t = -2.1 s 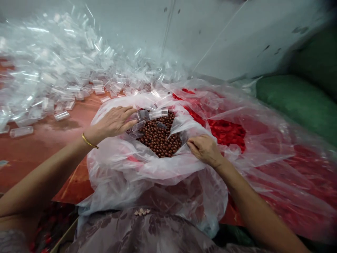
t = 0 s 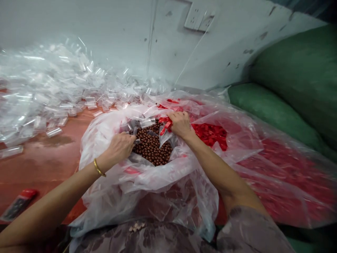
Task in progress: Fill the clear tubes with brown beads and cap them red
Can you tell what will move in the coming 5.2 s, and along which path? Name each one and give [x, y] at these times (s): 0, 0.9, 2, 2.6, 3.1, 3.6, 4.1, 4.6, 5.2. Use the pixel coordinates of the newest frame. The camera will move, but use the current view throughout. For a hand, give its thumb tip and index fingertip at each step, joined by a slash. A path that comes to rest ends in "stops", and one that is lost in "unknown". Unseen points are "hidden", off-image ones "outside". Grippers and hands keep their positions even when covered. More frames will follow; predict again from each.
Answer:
clear plastic tube: [135, 141] [143, 141] [146, 142] [148, 145] [147, 145] [148, 147] [148, 150] [151, 155] [148, 156]
red tube cap: hidden hidden [153, 134] [155, 139] [155, 136] [153, 141] [153, 145] [157, 152] [156, 153]
left hand: [132, 143]/[131, 144] [139, 143]/[138, 146] [151, 148]/[151, 141] [152, 150]/[152, 146] [152, 149]/[150, 148] [152, 151]/[149, 150] [152, 155]/[149, 151] [154, 160]/[149, 160] [151, 158]/[146, 158]

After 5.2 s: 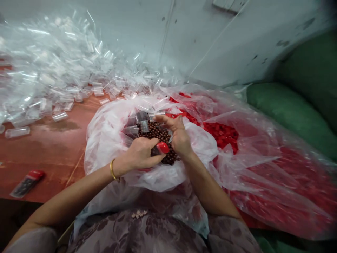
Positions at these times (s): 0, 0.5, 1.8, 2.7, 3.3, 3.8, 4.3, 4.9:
clear plastic tube: [155, 150] hidden [42, 148] stops
red tube cap: [163, 148] hidden [51, 152] stops
clear plastic tube: hidden hidden [155, 135] [153, 136] [154, 137] [152, 140] [153, 147] [104, 145]
red tube cap: hidden [169, 112] [185, 128] [159, 131] [160, 132] [158, 135] [160, 146] [112, 139]
right hand: [175, 117]/[155, 114] [173, 114]/[174, 114] [178, 132]/[176, 130] [164, 133]/[157, 130] [162, 137]/[155, 128] [160, 141]/[153, 130] [169, 118]/[148, 115] [174, 113]/[175, 107]

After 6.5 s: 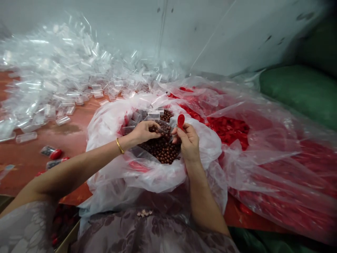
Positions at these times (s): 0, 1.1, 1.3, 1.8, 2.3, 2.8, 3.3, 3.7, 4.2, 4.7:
clear plastic tube: [163, 130] [151, 134] [152, 138] [150, 134] [141, 125] [140, 126] [145, 127] [144, 132] [145, 134] [152, 146]
red tube cap: [181, 121] [161, 124] [166, 117] [162, 127] [152, 146] [151, 148] [151, 121] [147, 126] [150, 132] [156, 145]
left hand: [161, 136]/[160, 132] [155, 139]/[152, 133] [157, 143]/[154, 137] [154, 140]/[153, 136] [144, 126]/[141, 124] [142, 126]/[140, 123] [149, 130]/[148, 128] [153, 135]/[147, 131] [156, 142]/[151, 138] [153, 152]/[149, 151]
right hand: [178, 128]/[178, 127] [161, 129]/[159, 130] [164, 120]/[163, 124] [163, 128]/[162, 116] [161, 134]/[152, 134] [152, 146]/[149, 147] [156, 124]/[150, 117] [154, 132]/[145, 117] [157, 140]/[145, 127] [157, 113]/[142, 116]

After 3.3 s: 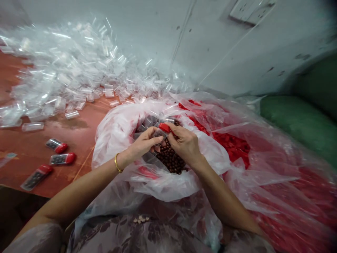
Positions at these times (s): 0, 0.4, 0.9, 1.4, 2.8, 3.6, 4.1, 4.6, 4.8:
clear plastic tube: [158, 134] [156, 138] [157, 140] [161, 153] hidden [34, 152] stops
red tube cap: [165, 128] [162, 133] [164, 139] [167, 152] hidden [40, 143] stops
clear plastic tube: hidden hidden hidden hidden hidden [153, 150] [156, 148] [163, 140] [163, 138]
handful of red caps: hidden hidden hidden hidden hidden [226, 124] [185, 124] [181, 124] [181, 124]
left hand: [166, 137]/[162, 135] [168, 142]/[160, 138] [171, 150]/[164, 145] [164, 160]/[160, 158] unknown
right hand: [170, 132]/[164, 125] [168, 140]/[163, 124] [171, 148]/[161, 133] [175, 122]/[156, 122] unknown

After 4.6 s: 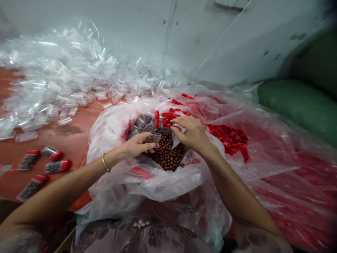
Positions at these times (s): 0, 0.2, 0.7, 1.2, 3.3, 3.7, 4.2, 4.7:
clear plastic tube: [153, 138] [153, 137] [150, 134] [150, 133] hidden [61, 144] stops
red tube cap: hidden hidden [156, 122] [165, 112] hidden [65, 149] stops
clear plastic tube: hidden hidden hidden hidden hidden [137, 125] [152, 145] [162, 138]
red tube cap: hidden hidden hidden hidden hidden [185, 122] [183, 132] [185, 132]
left hand: [160, 146]/[157, 144] [158, 146]/[155, 141] [155, 143]/[152, 139] [154, 142]/[152, 141] [69, 144]/[70, 136] [135, 137]/[130, 137] [147, 150]/[146, 152] [161, 148]/[162, 135]
right hand: [172, 127]/[170, 123] [168, 121]/[161, 117] [153, 115]/[154, 114] [159, 117]/[158, 116] [165, 119]/[162, 118] [180, 125]/[177, 125] [176, 134]/[175, 132] [183, 133]/[176, 131]

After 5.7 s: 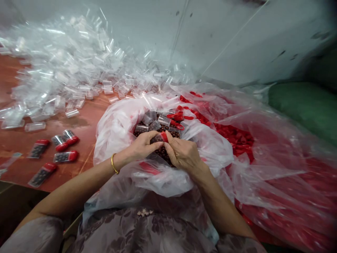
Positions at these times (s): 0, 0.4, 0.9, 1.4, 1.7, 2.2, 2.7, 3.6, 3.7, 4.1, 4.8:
clear plastic tube: [157, 139] [161, 152] [158, 151] [100, 148] [66, 146] stops
red tube cap: [164, 137] [170, 151] [166, 150] [76, 138] [77, 142] stops
clear plastic tube: hidden hidden hidden hidden [154, 126] [162, 130] [170, 134] [165, 137] [164, 138] [162, 141] [163, 148]
red tube cap: hidden hidden hidden hidden [192, 126] [187, 127] [186, 131] [180, 128] [170, 131] [169, 136] [173, 147]
left hand: [165, 143]/[161, 143] [164, 157]/[159, 152] [161, 155]/[156, 153] [90, 132]/[86, 128] [154, 135]/[148, 129] [150, 139]/[147, 143] [169, 142]/[167, 142] [170, 143]/[165, 144] [171, 143]/[163, 143] [168, 144]/[161, 147] [174, 157]/[162, 154]
right hand: [165, 145]/[161, 132] [170, 131]/[162, 139] [171, 121]/[152, 123] [175, 127]/[176, 126] [185, 123]/[184, 123] [187, 133]/[187, 133] [186, 134]/[188, 135] [179, 131]/[172, 128] [175, 133]/[166, 128] [171, 141]/[163, 130] [180, 116]/[158, 120]

